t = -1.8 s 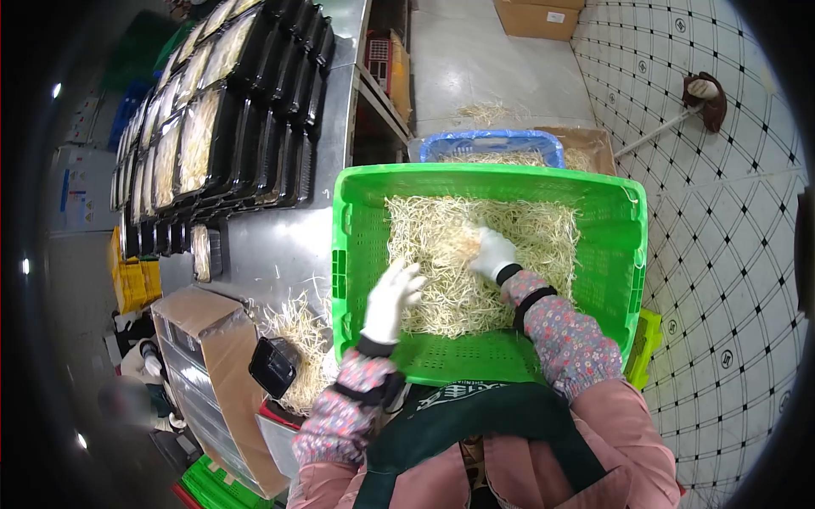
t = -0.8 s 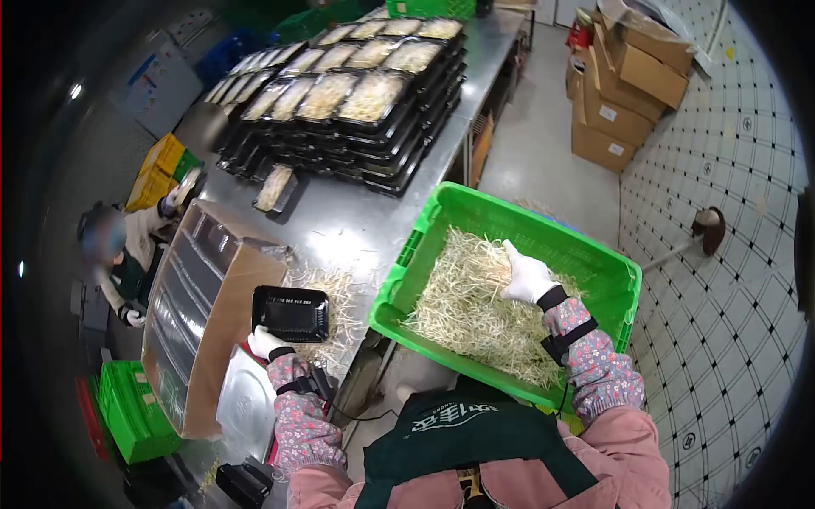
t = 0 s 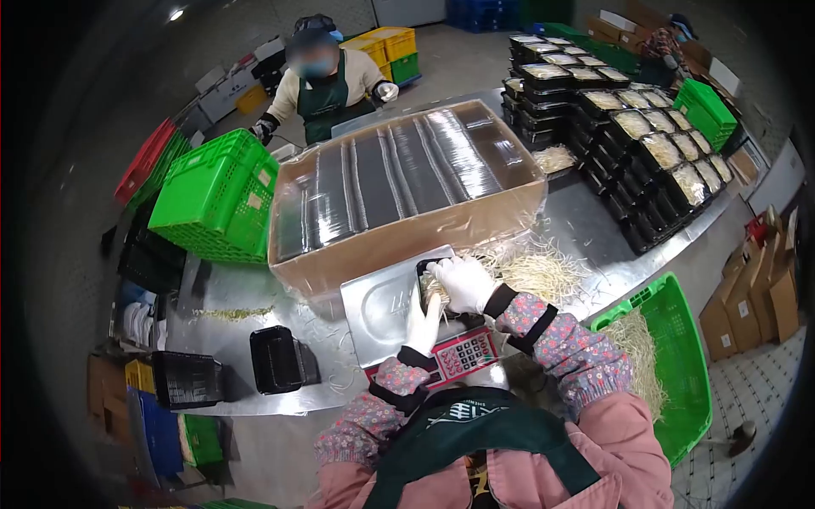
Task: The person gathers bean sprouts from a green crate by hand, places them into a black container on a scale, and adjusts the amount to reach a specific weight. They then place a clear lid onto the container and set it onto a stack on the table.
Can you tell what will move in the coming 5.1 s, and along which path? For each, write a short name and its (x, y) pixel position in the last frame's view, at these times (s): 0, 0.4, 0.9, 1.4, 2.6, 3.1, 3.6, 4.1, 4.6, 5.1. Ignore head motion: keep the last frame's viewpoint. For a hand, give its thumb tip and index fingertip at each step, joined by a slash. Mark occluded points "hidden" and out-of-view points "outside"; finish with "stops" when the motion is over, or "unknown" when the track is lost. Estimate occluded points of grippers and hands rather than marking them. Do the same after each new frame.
handful of bean sprouts: (439, 285) (439, 276) (448, 274) (437, 277) (444, 273) (450, 268) (436, 274) (445, 270) (450, 268) (456, 266)
left hand: (439, 297)/(425, 279) (434, 285)/(425, 258) (433, 282)/(425, 259) (412, 325)/(371, 276) (436, 290)/(424, 264) (453, 292)/(420, 248) (452, 290)/(432, 265) (451, 290)/(426, 259) (442, 273)/(437, 266) (429, 266)/(421, 248)
right hand: (451, 294)/(438, 272) (446, 298)/(429, 249) (486, 256)/(487, 252) (555, 254)/(558, 250) (473, 251)/(469, 245) (469, 255)/(462, 224) (423, 273)/(430, 258) (456, 292)/(463, 292) (435, 262)/(440, 243) (489, 157)/(497, 136)

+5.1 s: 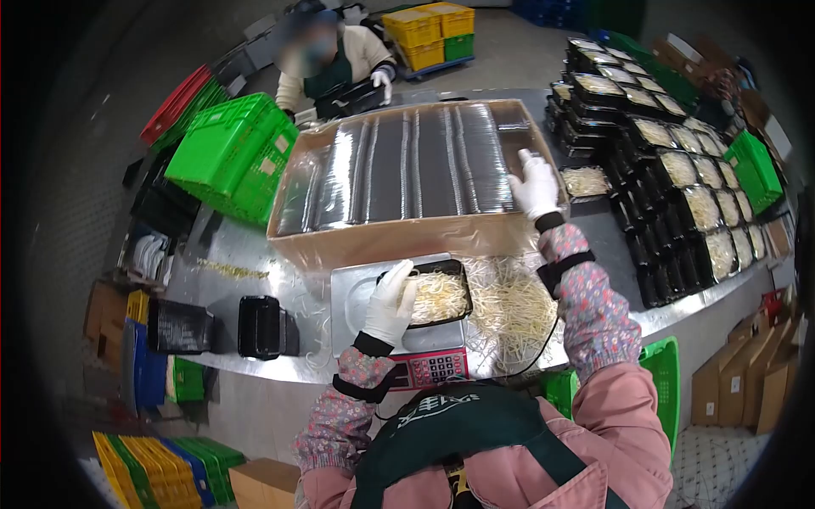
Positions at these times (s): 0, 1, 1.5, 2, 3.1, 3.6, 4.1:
black plastic container: (427, 295) (424, 295) (417, 300) (423, 294) (411, 296) (418, 299) (551, 292)
handful of bean sprouts: (436, 296) (429, 295) (417, 301) (423, 295) (408, 299) (417, 303) (551, 294)
clear plastic lid: hidden (563, 165) (417, 302) (423, 293) (411, 295) (418, 299) (553, 291)
left hand: (411, 287)/(407, 266) (421, 294)/(408, 271) (375, 318)/(372, 301) (382, 281)/(386, 281) (397, 318)/(419, 332) (409, 319)/(427, 331) (408, 274)/(389, 255)
right hand: (509, 177)/(523, 155) (582, 188)/(588, 166) (462, 313)/(466, 265) (445, 262)/(446, 262) (417, 273)/(433, 269) (403, 284)/(407, 268) (568, 278)/(568, 267)

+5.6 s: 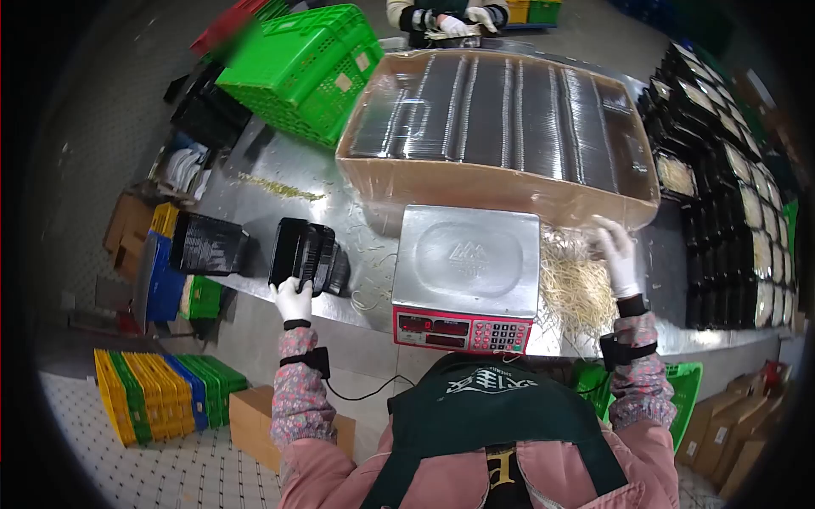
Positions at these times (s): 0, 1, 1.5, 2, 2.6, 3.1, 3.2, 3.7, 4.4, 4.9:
black plastic container: (290, 253) (608, 275) (602, 280) stops
left hand: (308, 283)/(300, 290) (577, 295)/(584, 288) (637, 392)/(648, 387) (633, 406)/(637, 403) (629, 409)/(631, 406) (631, 441)/(634, 439) (613, 446)/(614, 442) (581, 469)/(573, 445) (635, 419)/(625, 420) (641, 449)/(632, 446)
right hand: (599, 231)/(594, 220) (568, 383)/(599, 360) (627, 467)/(630, 476) (627, 437)/(635, 434) (610, 399)/(624, 380) (576, 473)/(593, 466) (582, 477)/(592, 471) (578, 458)/(573, 466) (614, 462)/(625, 455) (629, 456)/(620, 458)

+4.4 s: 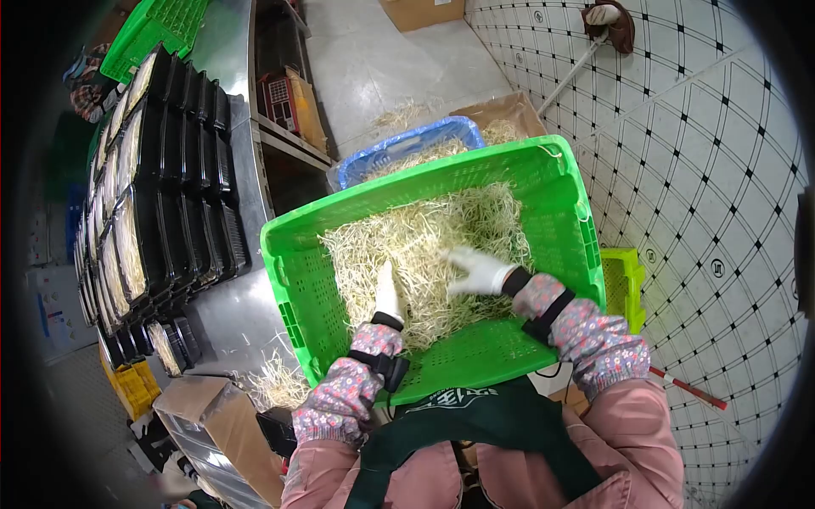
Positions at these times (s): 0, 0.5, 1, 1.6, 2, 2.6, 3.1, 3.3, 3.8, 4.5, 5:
left hand: (388, 264)/(400, 262) (421, 245)/(427, 243) (404, 280)/(402, 269) (359, 288)/(357, 284) (380, 266)/(372, 259) (358, 309)/(365, 312) (389, 306)/(376, 288) (398, 364)/(380, 320) (388, 348)/(372, 293) (360, 333)/(358, 316) (390, 332)/(398, 279)
right hand: (452, 288)/(445, 248) (437, 265)/(456, 233) (465, 253)/(464, 231) (462, 242)/(468, 228) (408, 279)/(408, 248) (378, 280)/(378, 255) (377, 292)/(381, 255) (419, 346)/(386, 306) (421, 319)/(380, 278) (431, 240)/(419, 215) (423, 298)/(411, 233)

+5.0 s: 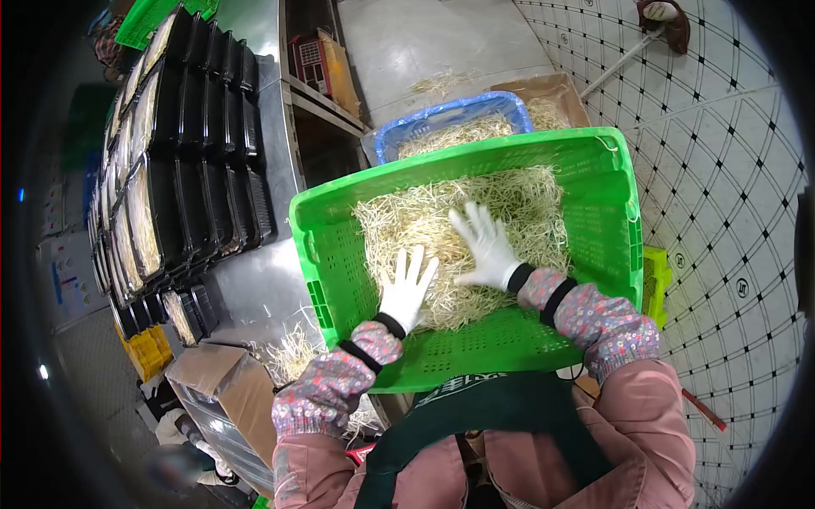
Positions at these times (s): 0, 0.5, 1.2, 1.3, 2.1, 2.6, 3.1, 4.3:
black plastic container: (291, 402) (291, 402) (291, 402) (291, 402) (291, 402) (300, 407) (302, 392) (319, 491)
handful of bean sprouts: hidden (446, 233) (452, 238) (452, 238) (435, 238) (441, 249) (425, 284) (311, 492)
left hand: (422, 313)/(436, 259) (439, 249)/(429, 207) (429, 284)/(416, 238) (423, 278)/(391, 256) (365, 320)/(371, 300) (308, 440)/(300, 447) (309, 423)/(317, 417) (325, 490)/(307, 493)
right hand: (460, 281)/(454, 213) (472, 242)/(462, 205) (464, 195)/(484, 176) (455, 192)/(478, 176) (451, 259)/(447, 199) (455, 265)/(444, 220) (445, 296)/(421, 230) (336, 480)/(320, 481)

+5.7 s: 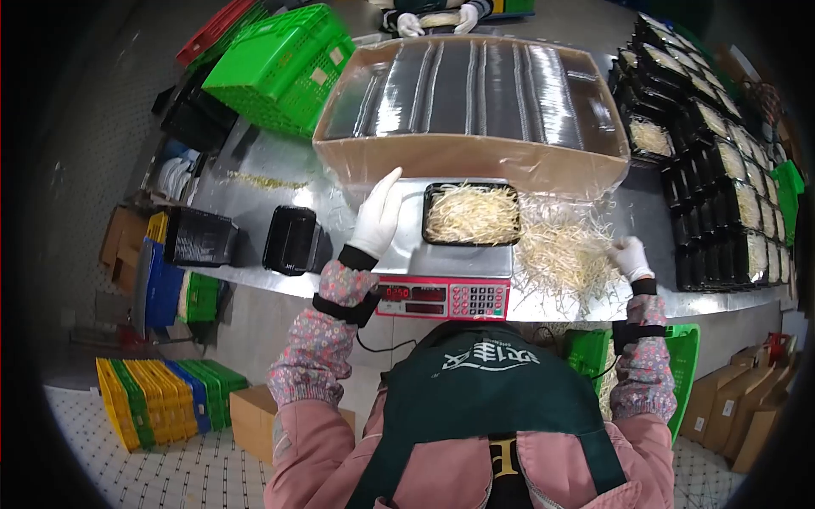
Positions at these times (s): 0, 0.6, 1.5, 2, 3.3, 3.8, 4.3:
handful of bean sprouts: (472, 214) (472, 214) (483, 213) (490, 214) (487, 214) (482, 209) (494, 213)
left hand: (396, 192)/(397, 173) (433, 201)/(429, 174) (476, 223)/(470, 187) (479, 224)/(467, 184) (474, 242)/(455, 180) (480, 223)/(477, 199) (490, 232)/(472, 185)
right hand: (608, 249)/(609, 248) (511, 188)/(507, 182) (498, 237)/(497, 185) (557, 211)/(560, 208) (578, 215)/(587, 218) (458, 216)/(488, 184) (571, 119)/(588, 100)

